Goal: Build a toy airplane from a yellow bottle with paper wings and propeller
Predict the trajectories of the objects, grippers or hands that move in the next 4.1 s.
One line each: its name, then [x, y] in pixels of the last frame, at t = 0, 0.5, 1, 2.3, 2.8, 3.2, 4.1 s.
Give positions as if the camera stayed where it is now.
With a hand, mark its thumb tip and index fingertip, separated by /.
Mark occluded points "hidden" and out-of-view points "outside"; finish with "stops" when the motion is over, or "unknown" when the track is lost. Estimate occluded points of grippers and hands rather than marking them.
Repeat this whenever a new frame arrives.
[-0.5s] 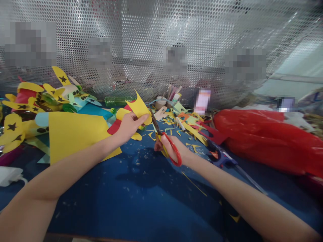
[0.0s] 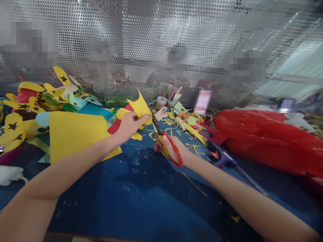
red and yellow scissors: [163, 139] [162, 138] [164, 137] [165, 132] [171, 133] [169, 132] [165, 137]
small yellow paper piece: [141, 108] [142, 109] [142, 110] [147, 124] [149, 134] [142, 106] [150, 114]
left hand: [150, 116]/[150, 117] [153, 117]/[151, 118] [152, 117]/[151, 120] [153, 120]/[151, 122] [156, 135]/[152, 134] [144, 110]/[141, 111] [154, 118]/[152, 119]
right hand: [159, 135]/[158, 151] [160, 134]/[160, 151] [162, 131]/[165, 146] [164, 128]/[159, 139] [156, 132]/[161, 135] [165, 125]/[162, 138] [159, 130]/[164, 147]

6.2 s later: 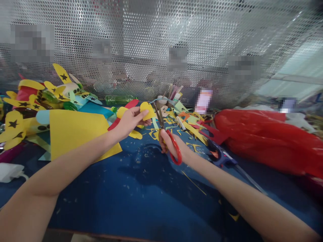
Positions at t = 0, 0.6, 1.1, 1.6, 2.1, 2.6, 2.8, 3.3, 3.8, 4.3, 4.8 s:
red and yellow scissors: [170, 133] [164, 136] [165, 136] [164, 136] [164, 134] [164, 135] [165, 135] [168, 133] [169, 129] [172, 127] [175, 124]
small yellow paper piece: [147, 111] [148, 112] [149, 112] [148, 112] [147, 113] [149, 114] [150, 115] [150, 119] [150, 120] [156, 132] [152, 116]
left hand: [151, 110]/[150, 114] [154, 111]/[153, 114] [154, 112]/[153, 115] [153, 111]/[152, 115] [151, 113]/[152, 116] [153, 114]/[151, 117] [154, 116]/[152, 118] [153, 119]/[154, 122] [153, 121]/[151, 119] [156, 130]/[157, 125] [151, 121]/[146, 120]

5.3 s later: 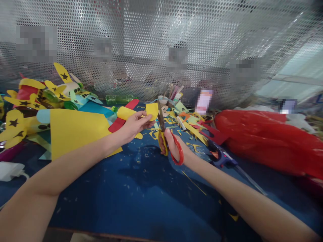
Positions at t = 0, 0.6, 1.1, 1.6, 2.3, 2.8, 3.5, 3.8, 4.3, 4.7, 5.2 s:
small yellow paper piece: [152, 112] [153, 113] [154, 113] [152, 116] [149, 117] [151, 125] [151, 136] [151, 136] [150, 141] [147, 145] [147, 146]
left hand: [154, 115]/[148, 117] [157, 117]/[149, 120] [158, 118]/[148, 121] [154, 113]/[154, 119] [150, 113]/[152, 120] [152, 125]/[148, 121] [129, 136]/[133, 126] [135, 135]/[132, 135] [139, 141]/[137, 139] stops
right hand: [165, 128]/[162, 145] [162, 129]/[162, 143] [163, 130]/[164, 145] [162, 130]/[166, 147] [161, 130]/[168, 146] [166, 128]/[166, 125] [156, 139]/[153, 137] [156, 139]/[152, 138] [153, 141]/[149, 141] [149, 145]/[146, 144] [149, 146]/[145, 144]

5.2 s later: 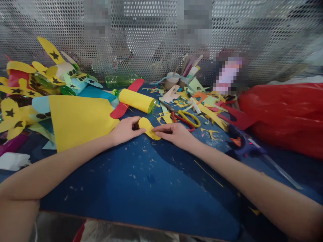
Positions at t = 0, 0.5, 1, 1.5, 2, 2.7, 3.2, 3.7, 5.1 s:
dark blue hot glue gun: [247, 144] [247, 144] [247, 144] [247, 144] [247, 144] [247, 144] [241, 137] [279, 112] [169, 132]
small yellow paper piece: [154, 134] [154, 132] [154, 133] [160, 131] [159, 132] [159, 134] stops
small rounded yellow paper piece: [145, 124] [146, 124] [148, 123] [147, 116] [145, 123] [146, 135] [147, 136] [145, 131] [144, 126]
left hand: [145, 129]/[142, 128] [146, 130]/[142, 128] [145, 126]/[138, 130] [146, 134]/[148, 133] [146, 137]/[147, 132] [144, 134]/[143, 132] [146, 132]/[139, 135] [145, 127]/[140, 132] [147, 126]/[146, 125]
right hand: [156, 133]/[151, 131] [156, 131]/[152, 131] [157, 133]/[151, 131] [164, 132]/[157, 130] [161, 134]/[156, 132] [161, 128]/[156, 125] [231, 136]/[246, 146] [269, 122]/[273, 130] [160, 138]/[169, 150]

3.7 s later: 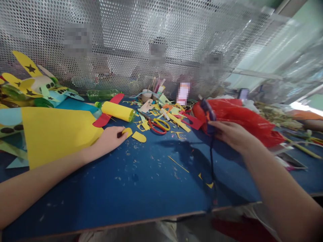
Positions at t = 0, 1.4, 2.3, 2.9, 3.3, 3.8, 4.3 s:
dark blue hot glue gun: [208, 116] [146, 134] [145, 134] [146, 133] [146, 134] [148, 132] [148, 131]
left hand: [128, 133]/[123, 138] [129, 132]/[128, 132] stops
right hand: [206, 122]/[209, 127] [140, 140]/[149, 150] [140, 139]/[149, 148] [141, 138]/[148, 146] [141, 139]/[149, 147] [142, 137]/[148, 143] [142, 137]/[149, 144]

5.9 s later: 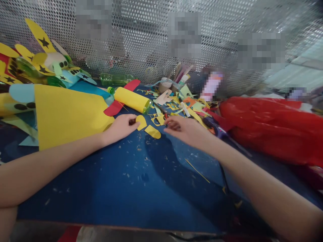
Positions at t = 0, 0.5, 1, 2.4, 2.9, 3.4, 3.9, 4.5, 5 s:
left hand: [139, 123]/[136, 127] [140, 124]/[137, 127] [141, 126]/[139, 127] [140, 126]/[139, 127] [141, 126]/[139, 127] [142, 129]/[140, 127] [141, 129]/[140, 127] [143, 122]/[143, 121] [142, 130]/[144, 123]
right hand: [166, 129]/[165, 127] [156, 130]/[155, 125] [152, 127]/[151, 126] [152, 129]/[147, 129] stops

